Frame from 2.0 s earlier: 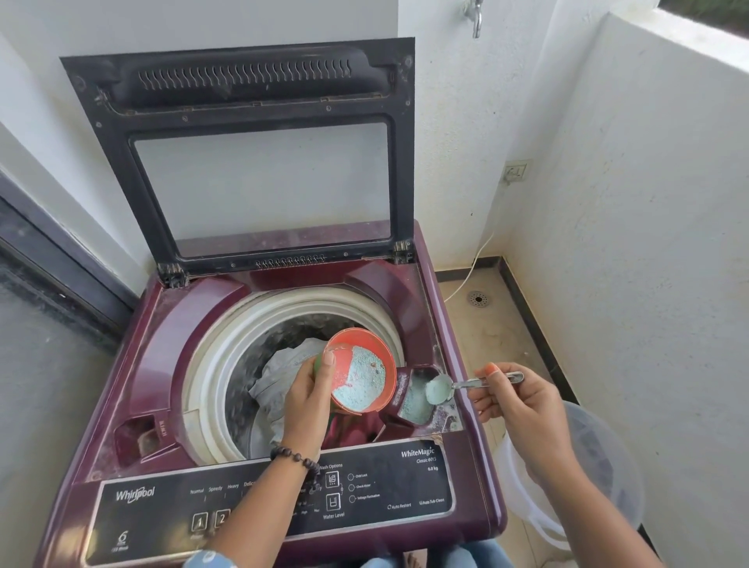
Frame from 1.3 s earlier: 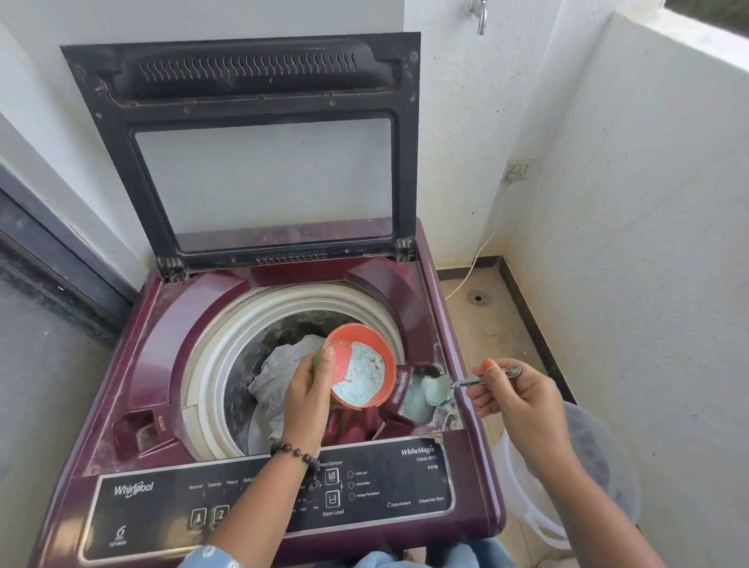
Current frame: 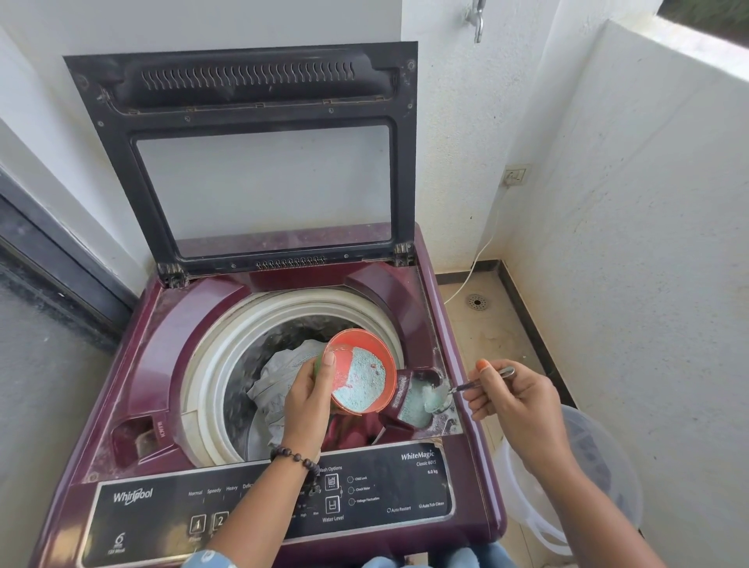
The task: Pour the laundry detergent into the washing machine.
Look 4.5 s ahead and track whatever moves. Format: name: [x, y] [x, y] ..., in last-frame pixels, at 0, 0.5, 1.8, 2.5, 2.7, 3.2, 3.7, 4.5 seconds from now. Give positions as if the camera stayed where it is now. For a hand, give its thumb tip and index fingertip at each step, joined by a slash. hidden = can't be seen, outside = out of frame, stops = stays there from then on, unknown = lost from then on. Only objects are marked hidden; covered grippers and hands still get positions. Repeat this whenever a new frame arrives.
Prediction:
red and green plastic detergent tub: [359, 371] [359, 371] [363, 373] [381, 380] [381, 382] [378, 386] [386, 374] [388, 368]
metal spoon: [466, 386] [463, 381] [458, 367] [389, 393] [390, 389] [387, 388] [398, 377] [398, 374]
left hand: [329, 355]/[341, 357] [330, 354]/[340, 364] [336, 349]/[344, 364] [345, 347]/[362, 355] [341, 353]/[362, 356] [336, 358]/[370, 363] [323, 355]/[358, 360] [352, 384]/[358, 364]
right hand: [482, 366]/[470, 379] [477, 366]/[465, 378] [475, 363]/[466, 361] [405, 393]/[427, 342] [389, 423]/[445, 325] [369, 447]/[428, 333] [373, 420]/[408, 347] [366, 407]/[415, 343]

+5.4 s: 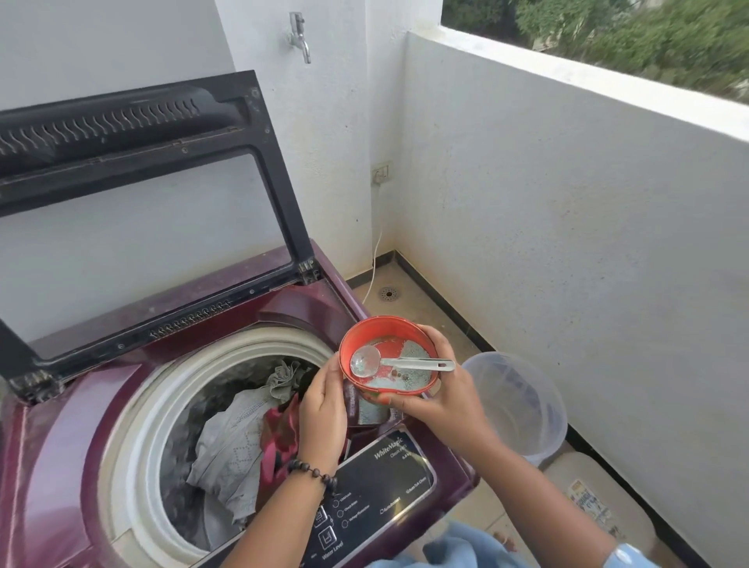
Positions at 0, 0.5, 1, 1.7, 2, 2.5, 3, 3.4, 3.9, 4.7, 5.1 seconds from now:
red and green plastic detergent tub: [390, 357] [455, 331] [566, 303] [748, 290] outside outside outside outside stops
metal spoon: [400, 363] [472, 335] [589, 305] outside outside outside outside outside outside stops
left hand: [333, 360]/[345, 349] [409, 333]/[401, 325] [538, 299]/[526, 291] [737, 273]/[685, 256] outside outside outside outside outside outside [689, 260]/[660, 226]
right hand: [377, 399]/[410, 327] [459, 362]/[484, 303] [581, 332]/[603, 275] outside outside outside outside outside outside outside [724, 257]/outside

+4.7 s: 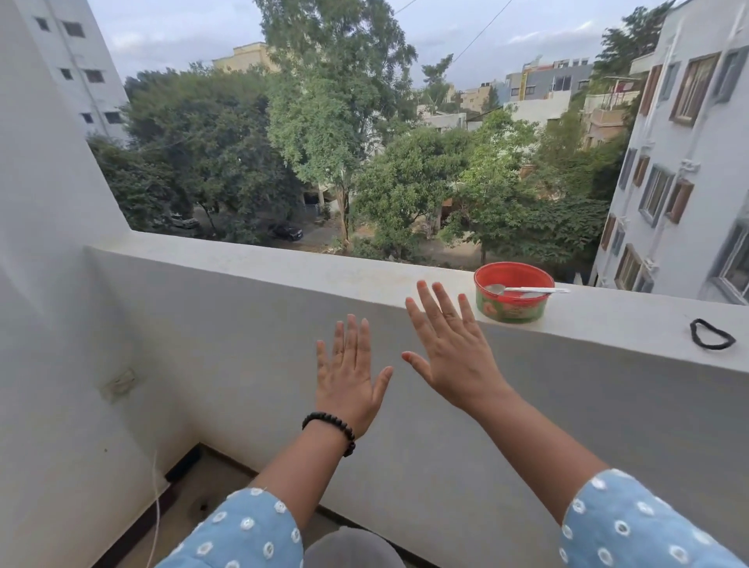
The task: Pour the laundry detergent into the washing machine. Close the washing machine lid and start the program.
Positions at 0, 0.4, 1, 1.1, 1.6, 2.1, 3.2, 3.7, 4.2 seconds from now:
left hand: [391, 365]/[359, 316] [344, 430]/[318, 397] [282, 542]/[250, 505] [270, 553]/[238, 528] outside outside unknown
right hand: [405, 352]/[414, 297] [363, 418]/[373, 364] [304, 511]/[326, 474] [295, 519]/[320, 488] outside/[256, 532] outside outside unknown

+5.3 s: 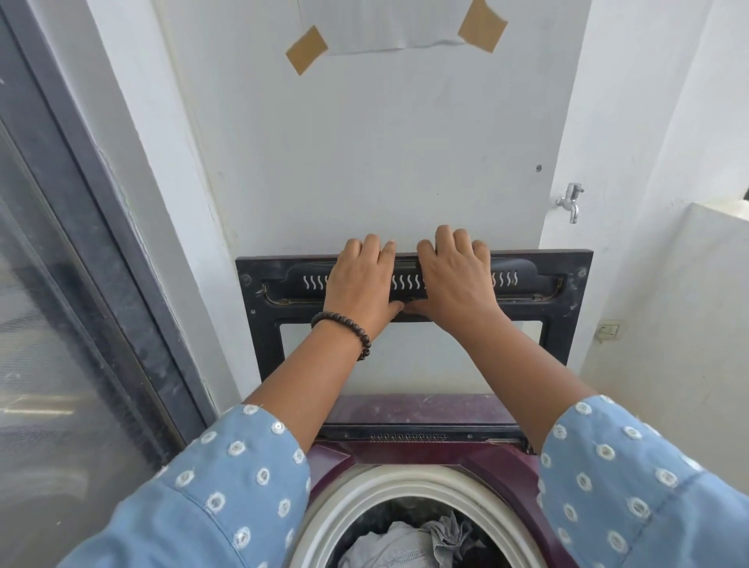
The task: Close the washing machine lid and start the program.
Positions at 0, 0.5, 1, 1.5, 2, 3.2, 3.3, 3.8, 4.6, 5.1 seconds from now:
washing machine lid with glass window: [412, 351] [415, 364] [411, 378] [417, 402] [418, 423] [423, 528] [423, 529] [424, 557] outside [424, 563]
left hand: [406, 295]/[391, 236] [404, 311]/[391, 271] [404, 361]/[385, 321] [403, 407]/[383, 363] [403, 460]/[382, 418] outside outside outside outside outside
right hand: [403, 305]/[428, 257] [401, 322]/[434, 278] [419, 356]/[443, 320] [438, 407]/[447, 374] [455, 459]/[467, 429] outside outside outside outside outside

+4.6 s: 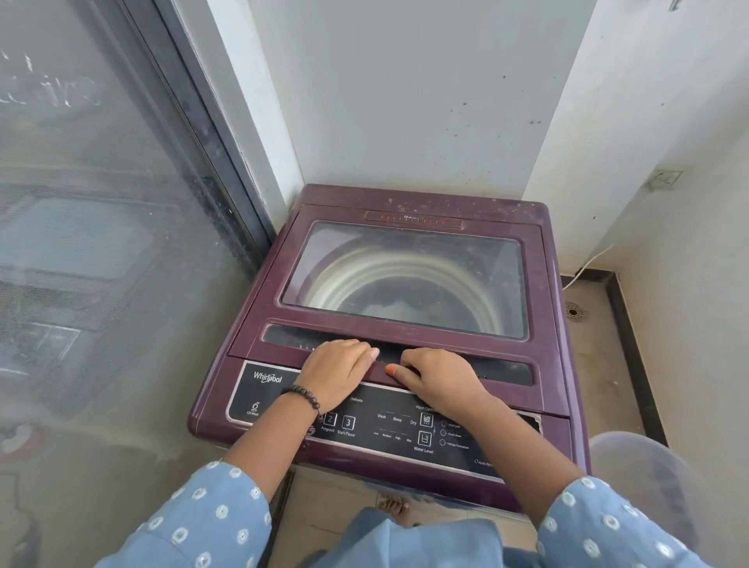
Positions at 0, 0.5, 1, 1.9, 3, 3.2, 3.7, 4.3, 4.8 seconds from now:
washing machine lid with glass window: [404, 295] [408, 286] [366, 305] stops
left hand: [374, 346]/[363, 367] [379, 351]/[373, 364] [371, 333]/[379, 353] [291, 347]/[340, 378] [286, 350]/[335, 367] [290, 345]/[335, 369] [289, 347]/[336, 370] [288, 344]/[333, 370] [295, 342]/[339, 365]
right hand: [388, 364]/[413, 378] [388, 363]/[405, 371] [391, 361]/[416, 374] [315, 406]/[352, 347] [309, 406]/[351, 350] [310, 405]/[349, 351] [308, 404]/[348, 353] [309, 405]/[348, 353] [314, 400]/[352, 351]

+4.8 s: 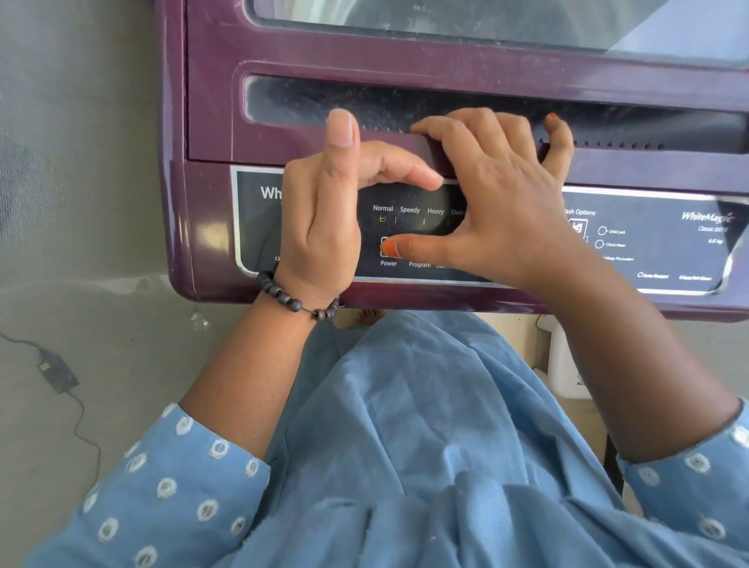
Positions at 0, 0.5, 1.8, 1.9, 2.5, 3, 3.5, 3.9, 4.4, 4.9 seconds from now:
left hand: [330, 126]/[433, 169] [346, 110]/[449, 156] [350, 90]/[451, 142] [354, 91]/[453, 142] [411, 86]/[486, 150] [382, 90]/[467, 157] [362, 87]/[452, 150] [445, 100]/[511, 167] [529, 105]/[574, 176] [574, 126]/[604, 188]
right hand: [383, 238]/[417, 130] [397, 248]/[427, 118] [407, 257]/[428, 103] [407, 248]/[428, 98] [426, 224]/[429, 91] [406, 223]/[412, 95] [400, 241]/[399, 96] [510, 254]/[520, 97] [550, 229]/[533, 121] [548, 228]/[526, 127]

